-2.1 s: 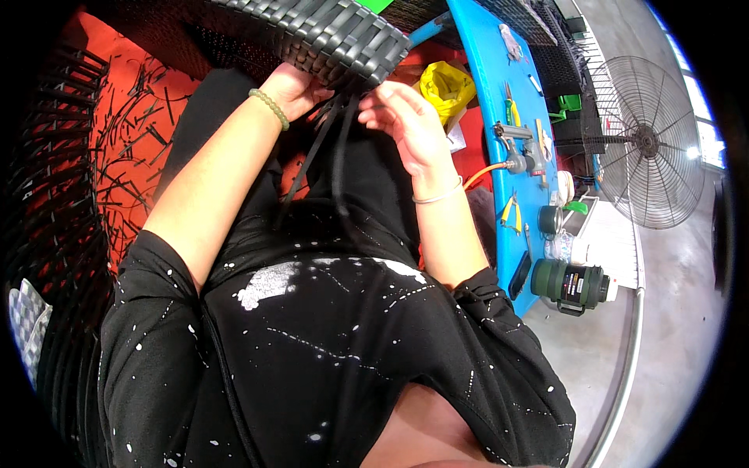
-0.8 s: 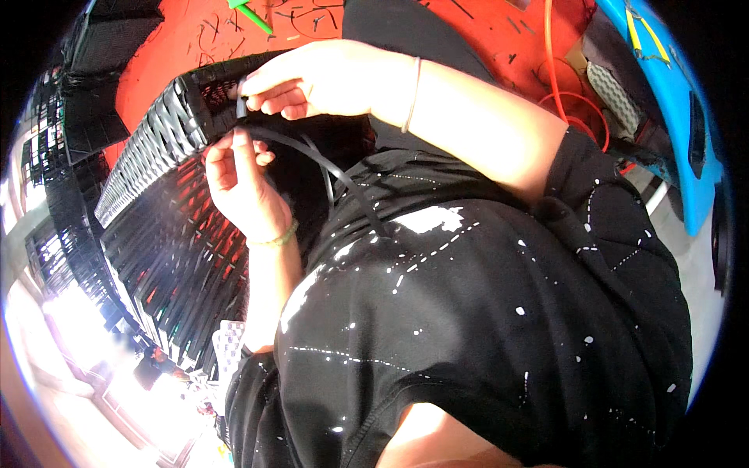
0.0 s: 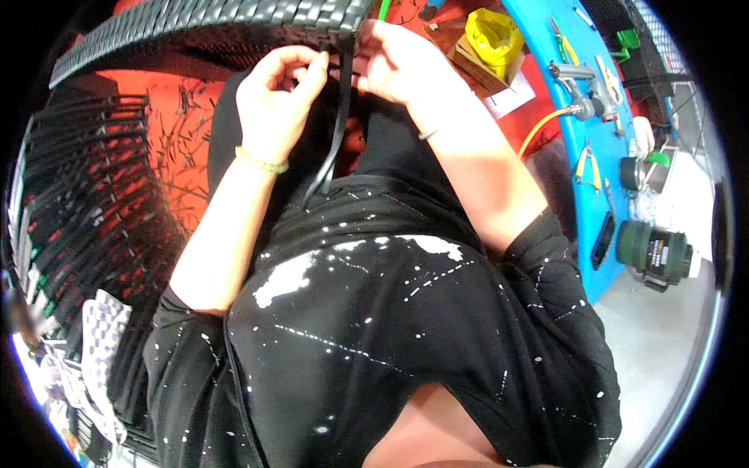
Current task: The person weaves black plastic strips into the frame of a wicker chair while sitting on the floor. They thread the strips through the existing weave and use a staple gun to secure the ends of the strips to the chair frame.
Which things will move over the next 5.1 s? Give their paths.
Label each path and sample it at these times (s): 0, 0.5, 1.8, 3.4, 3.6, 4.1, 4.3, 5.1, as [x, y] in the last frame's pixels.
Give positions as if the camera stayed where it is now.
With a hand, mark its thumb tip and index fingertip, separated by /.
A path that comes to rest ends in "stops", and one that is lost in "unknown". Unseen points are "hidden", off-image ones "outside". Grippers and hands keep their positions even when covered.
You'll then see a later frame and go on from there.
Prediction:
black wicker chair frame: [234, 29] [251, 44] [258, 32] [299, 22] stops
black plastic weaving strip: [332, 61] [332, 63] [319, 60] [333, 69] [341, 59] [376, 34] stops
left hand: [325, 62]/[319, 56] [337, 62]/[324, 60] [320, 64]/[343, 71] [345, 92]/[346, 81] [342, 82]/[347, 75] [377, 62]/[379, 54] [376, 62]/[377, 54] [361, 46]/[374, 40]
right hand: [355, 24]/[337, 27] [352, 12]/[327, 21] [360, 33]/[342, 38] [349, 86]/[347, 84] [354, 66]/[356, 67] [384, 49]/[386, 44] stops

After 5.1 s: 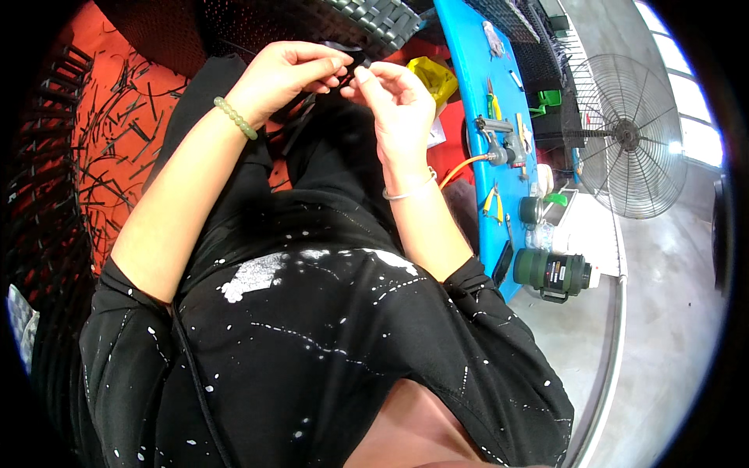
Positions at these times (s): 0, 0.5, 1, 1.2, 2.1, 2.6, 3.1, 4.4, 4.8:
black wicker chair frame: [281, 21] [281, 21] [281, 21] [281, 21] [281, 21] [281, 21] [281, 21] [298, 12] [295, 15]
black plastic weaving strip: [353, 54] [358, 48] [360, 39] [359, 44] [355, 51] [357, 49] [354, 54] [346, 57] [341, 59]
left hand: [338, 63]/[348, 60] [345, 71]/[350, 61] [343, 56]/[357, 48] [339, 56]/[354, 53] [338, 65]/[348, 60] [347, 62]/[354, 56] [344, 69]/[350, 59] stops
right hand: [362, 77]/[366, 70] [369, 65]/[379, 63] [370, 52]/[380, 53] [368, 55]/[379, 56] [366, 64]/[376, 63] [369, 60]/[380, 61] [361, 67]/[372, 67] [380, 72]/[385, 52] [364, 72]/[367, 43]

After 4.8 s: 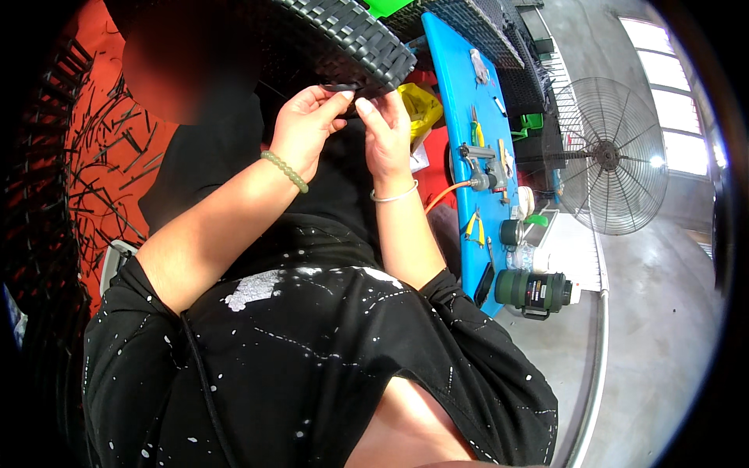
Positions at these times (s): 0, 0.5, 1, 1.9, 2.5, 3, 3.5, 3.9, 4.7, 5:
black wicker chair frame: [304, 41] [264, 22] [268, 10] [266, 25] [281, 42] [292, 41] [277, 15] [283, 14] [279, 11] [270, 20]
black plastic weaving strip: [343, 88] [315, 81] [301, 91] [316, 94] [346, 77] [350, 83] [355, 110] [368, 119] [317, 80] [320, 86]
left hand: [346, 94]/[348, 93] [306, 85]/[318, 84] [291, 80]/[303, 94] [310, 105]/[305, 103] [339, 92]/[336, 79] [341, 90]/[336, 77] [323, 89]/[320, 77] [311, 90]/[310, 79] [311, 96]/[309, 85] [315, 101]/[311, 91]
right hand: [364, 102]/[368, 74] [319, 91]/[303, 98] [321, 85]/[300, 86] [327, 106]/[330, 90] [374, 89]/[372, 76] [390, 87]/[383, 82] [376, 129]/[370, 139] [384, 132]/[367, 122] [377, 86]/[365, 76] [364, 86]/[353, 82]

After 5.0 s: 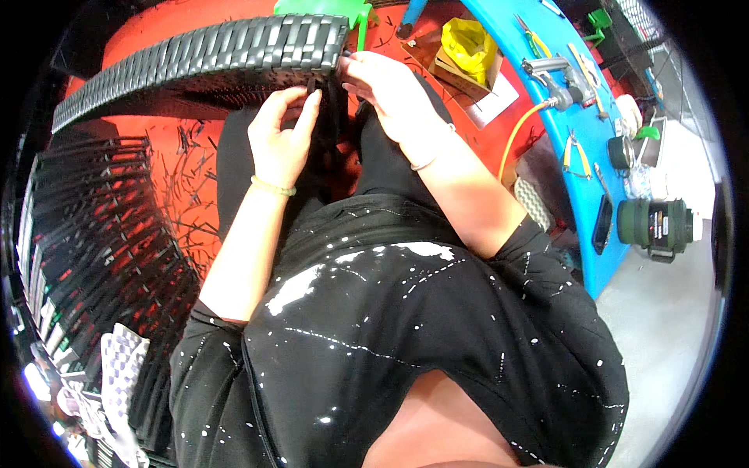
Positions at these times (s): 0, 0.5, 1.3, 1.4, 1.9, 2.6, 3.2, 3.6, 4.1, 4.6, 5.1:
black wicker chair frame: [222, 68] [247, 88] [233, 56] [226, 54] [266, 69] [296, 110] [390, 156] [379, 165] [393, 166] [389, 111] [394, 115]
black plastic weaving strip: [312, 84] [320, 100] [327, 55] [327, 42] [301, 33] [342, 86] [442, 165] [442, 155] [449, 149] [453, 169] [484, 184]
left hand: [317, 99]/[308, 93] [322, 107]/[313, 101] [318, 75]/[312, 66] [316, 63]/[309, 56] [273, 39]/[287, 33] [312, 65]/[329, 81] [431, 134]/[429, 157] [425, 121]/[423, 149] [434, 156]/[441, 150] [443, 176]/[445, 174] [453, 198]/[460, 192]
right hand: [350, 61]/[340, 62] [350, 58]/[325, 61] [352, 25]/[354, 40] [352, 12]/[354, 25] outside/[346, 19] [429, 69]/[398, 81] [528, 191]/[492, 180] [520, 196]/[498, 222] [476, 149]/[472, 92] [493, 126]/[489, 89] [498, 184]/[498, 186]

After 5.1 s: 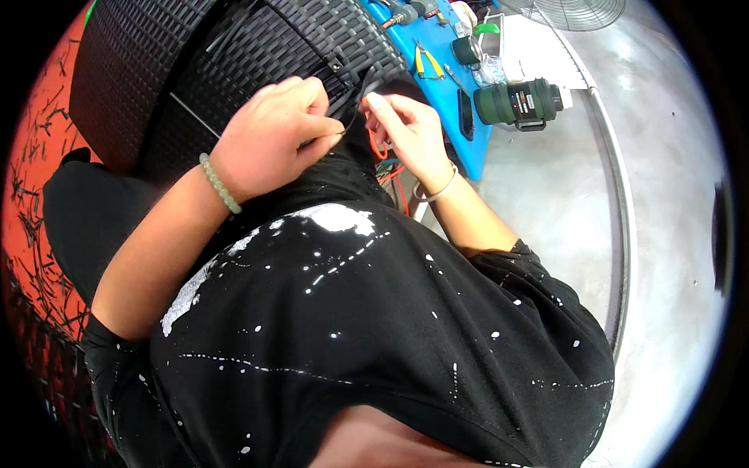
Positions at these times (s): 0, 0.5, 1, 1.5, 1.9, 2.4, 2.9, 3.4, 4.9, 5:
black wicker chair frame: [228, 64] [228, 64] [228, 64] [228, 64] [228, 64] [226, 72] [222, 74] [228, 61] [228, 81] [230, 81]
black plastic weaving strip: [357, 108] [350, 104] [366, 99] [330, 103] [320, 109] [349, 105] [358, 101] [356, 96] [327, 75] [330, 83]
left hand: [330, 133]/[336, 124] [306, 107]/[310, 98] [303, 84]/[303, 102] [305, 70]/[316, 72] [297, 94]/[306, 87] [317, 83]/[323, 92] [329, 87]/[340, 90] [326, 97]/[326, 109] [304, 62]/[313, 77] [301, 73]/[308, 87]
right hand: [369, 103]/[367, 107] [378, 95]/[358, 99] [371, 109]/[351, 100] [348, 115]/[330, 109] [330, 113]/[312, 109] [355, 122]/[337, 104] [362, 114]/[342, 112] [366, 109]/[350, 113] [390, 76]/[404, 55] [385, 78]/[402, 53]

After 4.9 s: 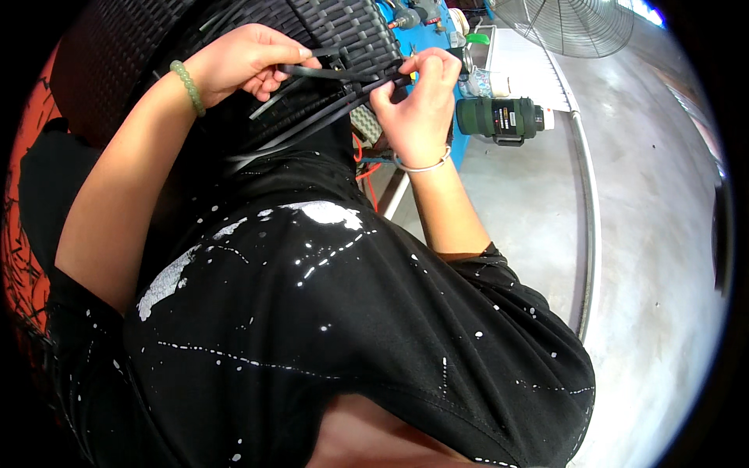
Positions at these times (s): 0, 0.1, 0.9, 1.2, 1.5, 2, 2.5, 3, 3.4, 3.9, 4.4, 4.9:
black wicker chair frame: [222, 64] [225, 65] [217, 62] [222, 67] [224, 68] [226, 61] [244, 41] [245, 42] [248, 36] [245, 42] [233, 40] [227, 49]
black plastic weaving strip: [328, 74] [329, 83] [350, 82] [346, 112] [345, 112] [343, 107] [342, 105] [340, 107] [339, 106] [338, 108] [345, 108] [349, 106]
left hand: [308, 57]/[313, 73] [301, 68]/[304, 82] [315, 88]/[321, 81] [321, 85]/[321, 84] [320, 83]/[320, 93] [323, 85]/[332, 90] [330, 81]/[333, 93] [327, 88]/[337, 94] [325, 90]/[332, 94] [331, 90]/[338, 97] [324, 90]/[329, 98] [334, 94]/[342, 96]
right hand: [390, 84]/[409, 67] [384, 85]/[408, 64] [363, 99]/[375, 71] [371, 115]/[368, 102] [372, 117]/[370, 104] [365, 121]/[366, 107] [366, 121]/[367, 110] [365, 127]/[368, 114] [365, 129]/[369, 113] [365, 132]/[369, 115] [368, 128]/[370, 113] [369, 125]/[370, 109]

